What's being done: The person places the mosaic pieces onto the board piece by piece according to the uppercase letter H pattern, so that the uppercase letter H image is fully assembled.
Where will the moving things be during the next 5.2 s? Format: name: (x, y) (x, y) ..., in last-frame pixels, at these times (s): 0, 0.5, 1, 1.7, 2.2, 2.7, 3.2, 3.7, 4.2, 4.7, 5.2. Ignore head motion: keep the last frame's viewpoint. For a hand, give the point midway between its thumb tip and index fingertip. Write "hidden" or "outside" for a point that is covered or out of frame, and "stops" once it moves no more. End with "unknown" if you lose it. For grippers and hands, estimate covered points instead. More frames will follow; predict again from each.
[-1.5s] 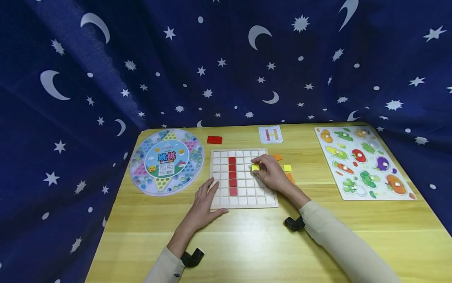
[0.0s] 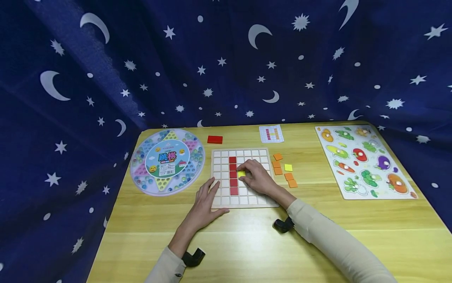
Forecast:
yellow square tile: (288, 167) (288, 167) (289, 167) (289, 167) (290, 166) (290, 166) (290, 165) (289, 164) (258, 170) (250, 173) (249, 174)
right hand: (243, 175) (250, 173) (285, 164) (294, 166) (295, 166) (295, 166) (295, 165) (294, 163) (262, 169) (253, 173) (253, 175)

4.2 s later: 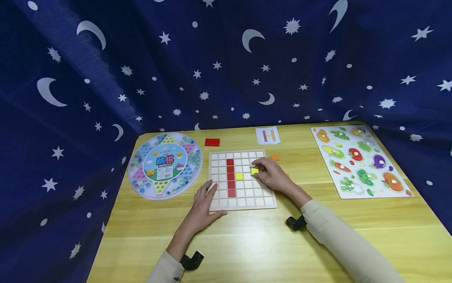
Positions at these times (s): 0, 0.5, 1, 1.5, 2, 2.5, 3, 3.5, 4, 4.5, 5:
yellow square tile: (255, 171) (247, 174) stops
orange square tile: (275, 158) (275, 158) (275, 158) (275, 158) (275, 158) (275, 157) (276, 157) (277, 156) (277, 155) (278, 155) (264, 156)
right hand: (258, 170) (250, 174) (250, 176) (251, 175) (262, 165) (280, 156) (283, 156) (284, 154) (284, 154) (284, 154) (270, 156)

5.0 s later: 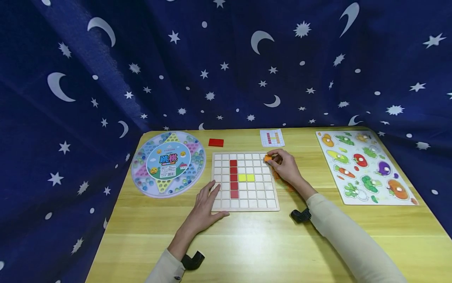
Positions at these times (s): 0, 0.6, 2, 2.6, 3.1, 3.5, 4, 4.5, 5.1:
orange square tile: (268, 158) (256, 162) stops
right hand: (274, 159) (262, 162) (263, 163) (282, 163) (285, 164) stops

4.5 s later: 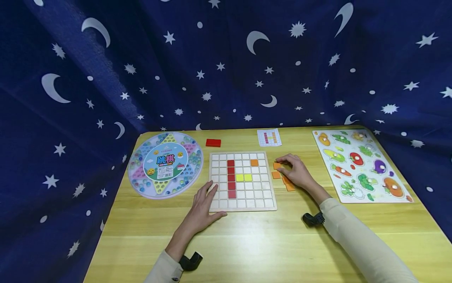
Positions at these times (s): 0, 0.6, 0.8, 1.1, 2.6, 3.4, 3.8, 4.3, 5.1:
orange square tile: (277, 166) (277, 165) (276, 165) (263, 167) (255, 169) stops
right hand: (283, 166) (283, 164) (282, 164) (269, 166) (260, 170) (267, 170) (281, 173) stops

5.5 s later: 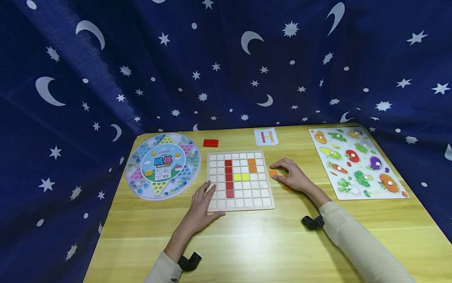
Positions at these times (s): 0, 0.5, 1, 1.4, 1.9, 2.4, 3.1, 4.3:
orange square tile: (273, 173) (273, 173) (273, 172) (259, 174) (253, 176) stops
right hand: (277, 174) (277, 174) (276, 173) (263, 176) (257, 178) (257, 177) (258, 176) (285, 178)

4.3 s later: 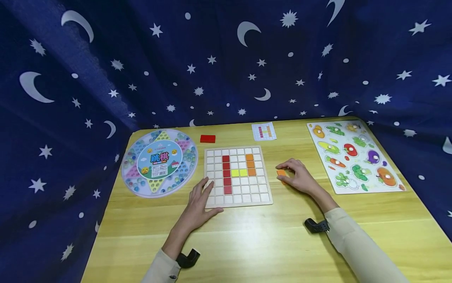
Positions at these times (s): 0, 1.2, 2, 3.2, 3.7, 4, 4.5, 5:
orange square tile: (281, 173) (281, 171) (254, 177) stops
right hand: (283, 174) (284, 171) (257, 179) (255, 182) (255, 182) (256, 182) (273, 179) (291, 181)

